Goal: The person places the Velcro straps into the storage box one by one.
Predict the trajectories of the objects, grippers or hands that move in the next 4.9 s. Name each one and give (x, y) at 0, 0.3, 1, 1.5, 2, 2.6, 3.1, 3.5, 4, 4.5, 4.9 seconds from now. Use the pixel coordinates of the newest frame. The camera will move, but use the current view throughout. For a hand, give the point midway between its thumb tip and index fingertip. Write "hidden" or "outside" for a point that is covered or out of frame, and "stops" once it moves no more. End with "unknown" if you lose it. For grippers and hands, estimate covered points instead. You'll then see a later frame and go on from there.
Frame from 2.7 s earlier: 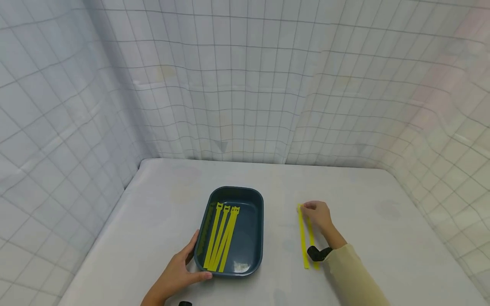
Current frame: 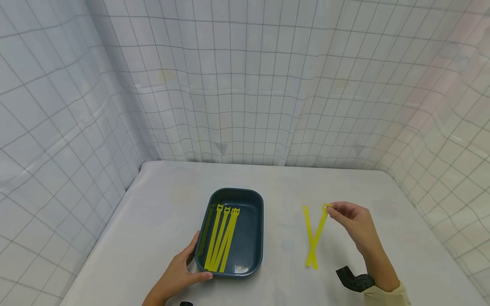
yellow Velcro strap: (318, 235) (310, 232) (295, 220) (271, 222) (253, 230) (246, 236) (242, 239) (241, 238) stops
right hand: (319, 208) (313, 203) (301, 193) (278, 191) (258, 200) (248, 208) (243, 212) (242, 210) (241, 208) (240, 206) (240, 204)

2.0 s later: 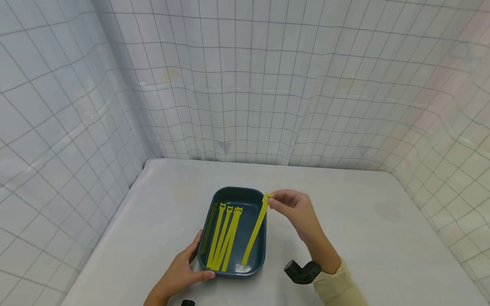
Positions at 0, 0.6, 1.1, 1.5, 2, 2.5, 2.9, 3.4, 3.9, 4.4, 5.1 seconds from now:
yellow Velcro strap: (256, 229) (248, 236) (244, 239) (243, 238) (242, 237) (241, 236) (241, 236) (242, 236) (243, 234) (243, 236) (243, 239)
right hand: (261, 200) (250, 208) (246, 212) (245, 210) (243, 208) (242, 206) (243, 203) (242, 203) (244, 202) (244, 204) (249, 201)

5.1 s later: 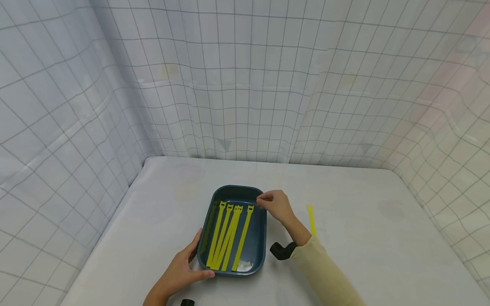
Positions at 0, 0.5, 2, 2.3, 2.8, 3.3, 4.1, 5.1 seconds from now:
right hand: (249, 200) (261, 201) (298, 204) (303, 204) (303, 207) (302, 207) (304, 209) (307, 207)

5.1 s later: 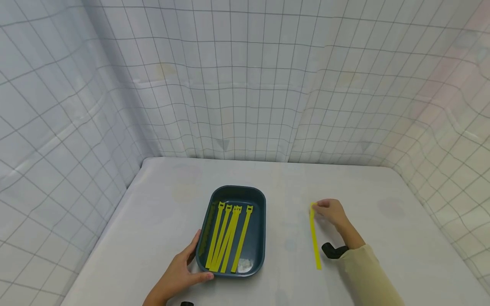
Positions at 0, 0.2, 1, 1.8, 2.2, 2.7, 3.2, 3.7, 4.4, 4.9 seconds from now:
yellow Velcro strap: (315, 237) (315, 237) (314, 236) (319, 238) (320, 238) (324, 239) (331, 240) (329, 235) (312, 224) (302, 215)
right hand: (307, 206) (306, 206) (308, 206) (317, 209) (319, 211) (324, 213) (330, 216) (329, 210) (312, 200) (305, 193)

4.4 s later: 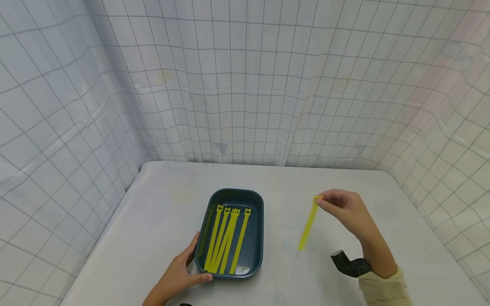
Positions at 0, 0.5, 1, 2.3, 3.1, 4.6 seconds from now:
yellow Velcro strap: (309, 224) (299, 215) (283, 215) (257, 237) (251, 244) (249, 240)
right hand: (309, 201) (302, 194) (286, 193) (257, 211) (250, 219) (247, 209)

